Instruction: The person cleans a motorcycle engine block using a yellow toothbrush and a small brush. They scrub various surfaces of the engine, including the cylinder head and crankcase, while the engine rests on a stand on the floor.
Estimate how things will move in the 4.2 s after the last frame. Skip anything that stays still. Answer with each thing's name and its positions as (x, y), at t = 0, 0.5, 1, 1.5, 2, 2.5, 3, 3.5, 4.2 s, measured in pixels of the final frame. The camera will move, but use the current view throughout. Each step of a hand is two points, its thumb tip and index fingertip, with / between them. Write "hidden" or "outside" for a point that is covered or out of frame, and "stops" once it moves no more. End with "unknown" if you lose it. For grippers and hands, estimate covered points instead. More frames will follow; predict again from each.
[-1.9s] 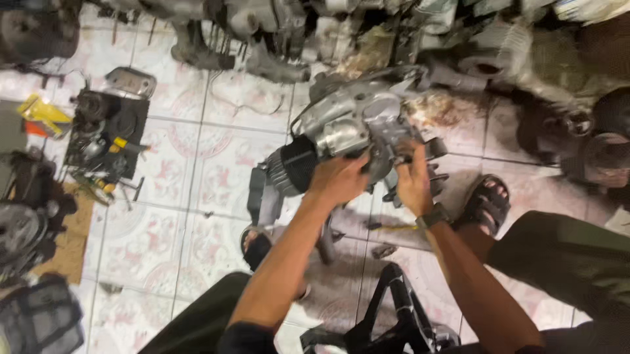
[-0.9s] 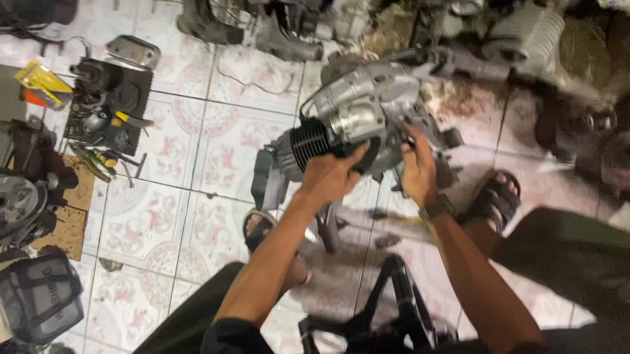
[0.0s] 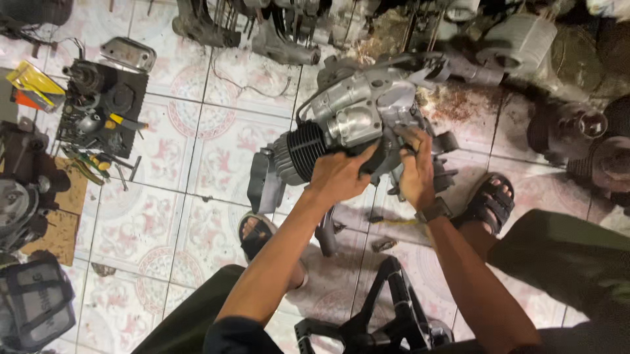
black cleaning rag: (372, 157) (349, 174) (388, 165) (351, 165) (370, 153) (367, 147) (367, 151) (380, 150) (368, 149)
left hand: (363, 178)/(376, 148) (339, 193)/(351, 165) (332, 169)/(327, 160) (303, 145)/(292, 134) stops
right hand: (402, 152)/(406, 132) (411, 152)/(420, 136) (390, 159)/(393, 154) (349, 176)/(342, 171) (375, 159)/(364, 152) (362, 174)/(353, 162) (363, 170)/(359, 162) (374, 164)/(372, 154) (357, 173)/(356, 156)

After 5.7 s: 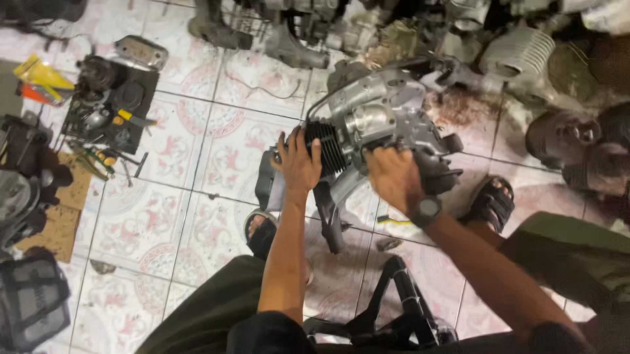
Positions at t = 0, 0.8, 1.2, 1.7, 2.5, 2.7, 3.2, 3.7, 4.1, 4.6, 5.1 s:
black cleaning rag: (378, 147) (385, 152) (392, 154) (389, 153) (399, 140) (397, 143) (396, 143) (395, 148) (368, 147) (379, 152) (381, 157)
left hand: (319, 145)/(307, 133) (318, 144)/(307, 135) (318, 144)/(307, 134) (318, 144)/(308, 134) (318, 144)/(308, 134) (318, 144)/(308, 134) (317, 144)/(307, 133) (348, 99)/(331, 91) (356, 112)/(343, 101) (351, 108)/(338, 98) (350, 110)/(337, 100)
right hand: (370, 177)/(372, 167) (383, 171)/(381, 152) (389, 170)/(395, 152) (380, 168)/(383, 153) (389, 152)/(404, 129) (388, 158)/(399, 128) (389, 143)/(398, 132) (400, 145)/(403, 149) (377, 152)/(377, 154) (376, 153)/(383, 154) (386, 152)/(393, 151)

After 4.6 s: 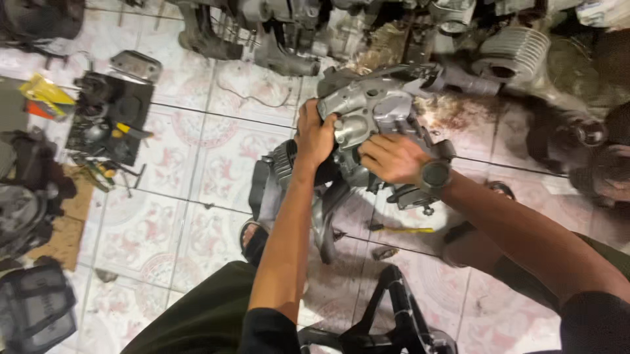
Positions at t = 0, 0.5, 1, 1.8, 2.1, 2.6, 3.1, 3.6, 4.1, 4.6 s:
black cleaning rag: (362, 157) (365, 162) (344, 158) (361, 168) (365, 169) (371, 161) (341, 162) (404, 181) (410, 170) (391, 178)
left hand: (334, 112)/(321, 102) (334, 114)/(321, 103) (337, 115)/(323, 103) (334, 114)/(322, 105) (334, 114)/(323, 104) (335, 118)/(324, 107) (337, 116)/(325, 105) (313, 113)/(299, 109) (318, 165)/(301, 145) (317, 168)/(301, 145)
right hand: (359, 159)/(367, 159) (370, 157)/(379, 155) (335, 161)/(346, 165) (375, 154)/(385, 157) (367, 160)/(375, 158) (367, 156)/(379, 160) (348, 164)/(361, 165) (367, 196)/(373, 204) (409, 159)/(414, 158) (404, 161)/(401, 166)

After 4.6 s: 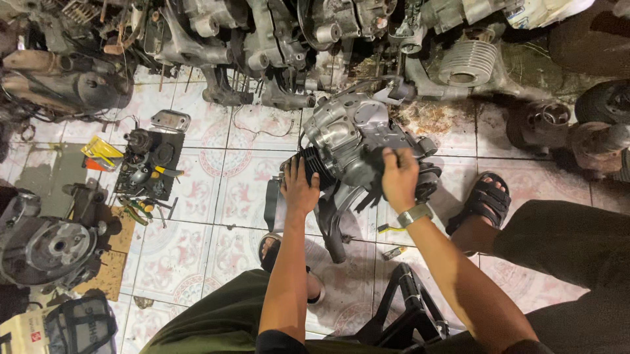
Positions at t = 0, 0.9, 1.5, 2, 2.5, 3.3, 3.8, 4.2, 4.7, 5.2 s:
black cleaning rag: (375, 169) (366, 164) (344, 146) (343, 160) (350, 140) (341, 153) (349, 141) (338, 158) (361, 156) (354, 155)
left hand: (317, 175)/(302, 159) (316, 182)/(303, 160) (316, 179)/(304, 158) (316, 178)/(304, 158) (315, 177)/(304, 161) (307, 151)/(301, 146) (308, 134)/(300, 125) (306, 137)/(301, 127) stops
right hand: (382, 153)/(381, 159) (370, 155)/(370, 159) (345, 152)/(344, 148) (341, 142)/(343, 145) (347, 143)/(343, 133) (347, 157)/(337, 142) (351, 145)/(346, 131) (343, 144)/(335, 125) (383, 140)/(372, 127) (358, 140)/(348, 129)

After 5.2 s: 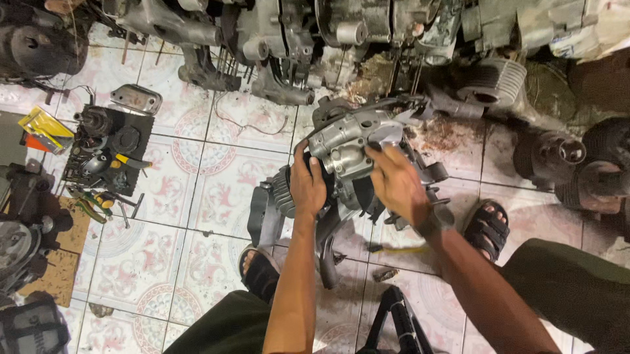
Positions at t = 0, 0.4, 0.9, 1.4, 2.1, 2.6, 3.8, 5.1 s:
black cleaning rag: (366, 187) (366, 190) (388, 200) (413, 213) (409, 208) (433, 150) (401, 141) (414, 135)
left hand: (310, 158)/(304, 140) (309, 158)/(305, 140) (361, 213)/(348, 198) (390, 212)/(394, 201) (405, 198)/(394, 192) (410, 113)/(410, 89) (392, 109)/(400, 91) (385, 104)/(393, 91)
right hand: (373, 170)/(363, 154) (374, 165)/(364, 155) (458, 192)/(449, 200) (417, 208)/(411, 202) (405, 202)/(404, 191) (439, 139)/(434, 139) (405, 126)/(404, 134) (412, 125)/(412, 124)

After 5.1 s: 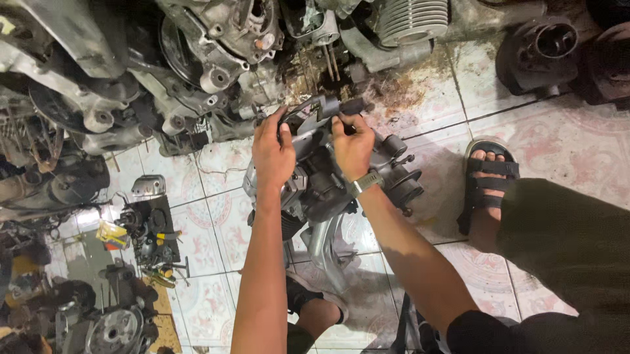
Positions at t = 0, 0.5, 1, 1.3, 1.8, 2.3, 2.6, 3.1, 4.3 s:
silver motorcycle engine block: (317, 177) (316, 177) (319, 175) (319, 169) (318, 171) (320, 163) (313, 169) (301, 165) (275, 217)
black cleaning rag: (345, 128) (347, 139) (331, 127) (328, 133) (452, 102) (408, 140) (399, 142) (396, 155) (330, 266)
left hand: (283, 126)/(286, 107) (280, 125)/(288, 106) (276, 126)/(282, 106) (252, 120)/(255, 104) (266, 178)/(245, 169) (260, 178)/(258, 184) (254, 175)/(250, 185) (228, 175)/(230, 164) (309, 255)/(323, 242)
right hand: (337, 119)/(336, 118) (322, 128)/(320, 127) (290, 133)/(288, 131) (320, 132)/(318, 130) (466, 84)/(462, 87) (410, 134)/(401, 134) (414, 153)/(405, 148) (399, 180)/(397, 170) (324, 271)/(321, 260)

